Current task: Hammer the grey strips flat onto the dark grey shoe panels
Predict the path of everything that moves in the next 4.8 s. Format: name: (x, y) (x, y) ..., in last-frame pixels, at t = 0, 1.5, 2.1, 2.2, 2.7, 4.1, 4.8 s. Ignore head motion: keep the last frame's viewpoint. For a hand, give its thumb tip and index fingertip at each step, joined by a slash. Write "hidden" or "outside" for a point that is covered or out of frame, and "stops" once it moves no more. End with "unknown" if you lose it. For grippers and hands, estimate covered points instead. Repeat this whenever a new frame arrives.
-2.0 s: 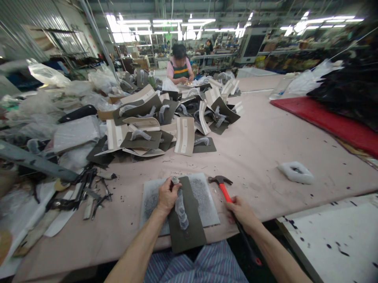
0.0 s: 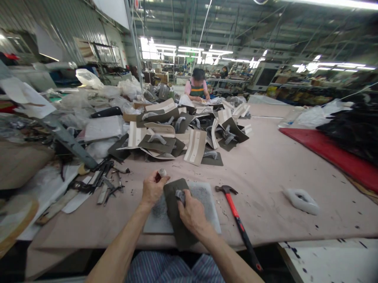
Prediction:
red and black claw hammer: (234, 213) (199, 194) (202, 196) (211, 203) (231, 211) stops
small metal punch: (161, 174) (174, 185) (174, 186) (174, 185) (174, 184) hidden (159, 183)
dark grey panel with grey strip: (180, 212) (178, 219) (176, 219) (177, 218) (178, 217) hidden hidden
left hand: (168, 176)/(166, 175) (176, 188)/(177, 187) stops
right hand: (183, 201)/(184, 193) (199, 197)/(201, 203) (200, 199)/(202, 204) (212, 205)/(212, 212) (189, 205)/(192, 195) (167, 175)/(167, 170) (197, 139)/(196, 141)

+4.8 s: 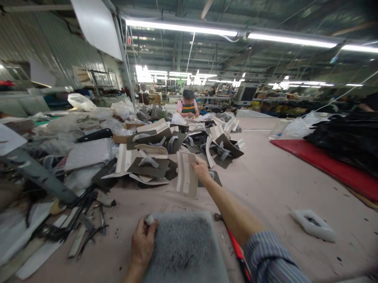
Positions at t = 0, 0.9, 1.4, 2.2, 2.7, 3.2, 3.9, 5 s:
red and black claw hammer: (237, 249) (237, 249) (237, 249) (240, 254) (196, 231) (204, 246) (204, 233) (240, 245)
small metal punch: (150, 220) (161, 217) (163, 219) (169, 223) (169, 221) (169, 227) (169, 223) (145, 201)
dark grey panel with grey strip: (187, 174) (170, 274) (169, 271) (171, 272) (171, 272) (171, 279) (171, 271) (172, 256)
left hand: (157, 221)/(153, 220) (168, 221)/(166, 215) (168, 221)/(166, 216) (170, 229)/(172, 223) (169, 228)/(172, 224) (170, 228)/(173, 223) (170, 230)/(173, 223) (157, 207)/(152, 202)
right hand: (191, 162)/(190, 164) outside (168, 272)/(165, 253) (239, 253)/(241, 257) (196, 230)/(201, 238) (201, 243)/(206, 251) (202, 236)/(205, 242) (171, 240)/(176, 236)

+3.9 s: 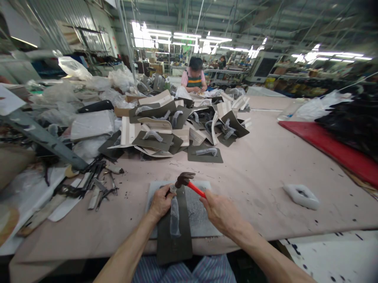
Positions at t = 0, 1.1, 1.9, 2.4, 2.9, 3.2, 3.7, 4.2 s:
red and black claw hammer: (206, 197) (235, 208) (235, 208) (235, 210) (201, 197) (222, 172) (200, 198) (239, 207)
small metal punch: (173, 189) (152, 168) (167, 181) (170, 183) (173, 184) (173, 184) (171, 189) (173, 184)
dark grey panel with grey strip: (174, 223) (175, 213) (175, 216) (176, 216) (176, 218) (175, 217) (176, 218) (176, 212)
left hand: (174, 194)/(177, 189) (163, 174)/(158, 169) (172, 183)/(170, 181) (173, 185)/(173, 182) (174, 187)/(176, 185) (174, 188)/(176, 184) (174, 188)/(176, 186) (176, 187)/(176, 182)
right hand: (203, 199)/(205, 204) (175, 201)/(179, 198) (189, 202)/(188, 197) (232, 212)/(233, 213) (201, 199)/(203, 204) (210, 182)/(210, 190) (200, 199)/(201, 204) (231, 204)/(232, 208)

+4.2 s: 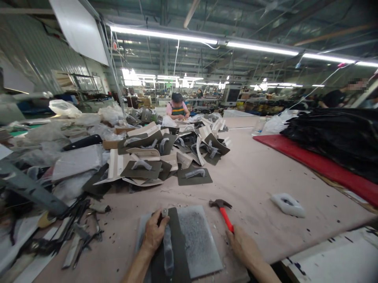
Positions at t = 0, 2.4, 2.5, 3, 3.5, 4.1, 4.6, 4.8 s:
red and black claw hammer: (231, 228) (227, 228) (227, 228) (227, 228) (227, 228) (224, 227) (195, 206) (191, 218)
small metal punch: (165, 214) (146, 219) (144, 222) (140, 214) (158, 215) (163, 216) stops
dark grey panel with grey strip: (195, 176) (194, 182) (193, 186) (167, 256) (169, 258) stops
left hand: (167, 217)/(167, 211) (150, 220)/(149, 221) (150, 220)/(148, 222) (148, 215)/(145, 211) (162, 216)/(161, 214) (165, 219)/(166, 215) stops
right hand: (225, 226)/(227, 230) (194, 178)/(196, 174) (194, 179)/(195, 177) (168, 246)/(166, 239) (197, 232)/(197, 227) (221, 225)/(221, 234) (193, 211)/(199, 220) (191, 218)/(196, 227)

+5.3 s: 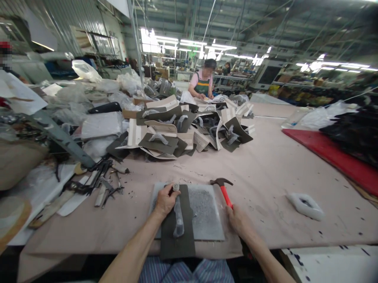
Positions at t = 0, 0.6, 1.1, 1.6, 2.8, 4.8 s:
small metal punch: (176, 189) (169, 183) (152, 182) (168, 182) (174, 186) (179, 192)
dark grey panel with grey strip: (178, 221) (177, 221) (180, 229) (175, 227) (177, 221) (179, 226)
left hand: (178, 192)/(178, 188) (173, 185)/(172, 185) (159, 183)/(157, 182) (170, 186)/(171, 181) (178, 188)/(177, 187) (181, 197)/(180, 189)
right hand: (227, 206)/(227, 213) (180, 222)/(175, 219) (176, 205)/(183, 198) (173, 199)/(177, 191) (195, 211)/(197, 201) unknown

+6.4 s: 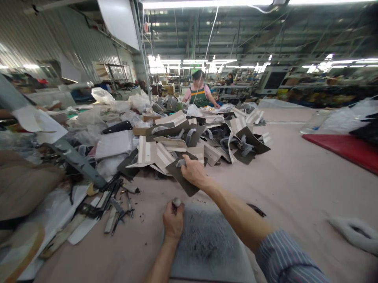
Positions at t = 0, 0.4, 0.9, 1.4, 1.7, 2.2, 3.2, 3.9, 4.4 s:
red and black claw hammer: (258, 212) (258, 212) (258, 212) (267, 246) (257, 234) (257, 206) (260, 239) (268, 251) (268, 251)
small metal punch: (176, 203) (168, 205) (182, 208) (185, 210) (186, 209) (189, 211) (190, 213) (167, 201) (159, 221)
dark grey panel with grey strip: (185, 173) (195, 251) (198, 255) (197, 254) (197, 255) (197, 254) (196, 254) (199, 251) (193, 252)
left hand: (182, 203)/(180, 205) (175, 204)/(170, 203) (188, 209)/(186, 207) (190, 212)/(189, 210) (191, 214)/(190, 210) (192, 217)/(193, 212) (192, 219)/(191, 206) (176, 202)/(171, 200) (166, 221)/(163, 219)
right hand: (183, 167)/(184, 161) (198, 242)/(198, 226) (230, 240)/(232, 229) (259, 246)/(261, 246) (250, 225)/(250, 235) (241, 215)/(241, 224) (255, 234)/(254, 239) (210, 228)/(203, 224) (191, 256)/(194, 242)

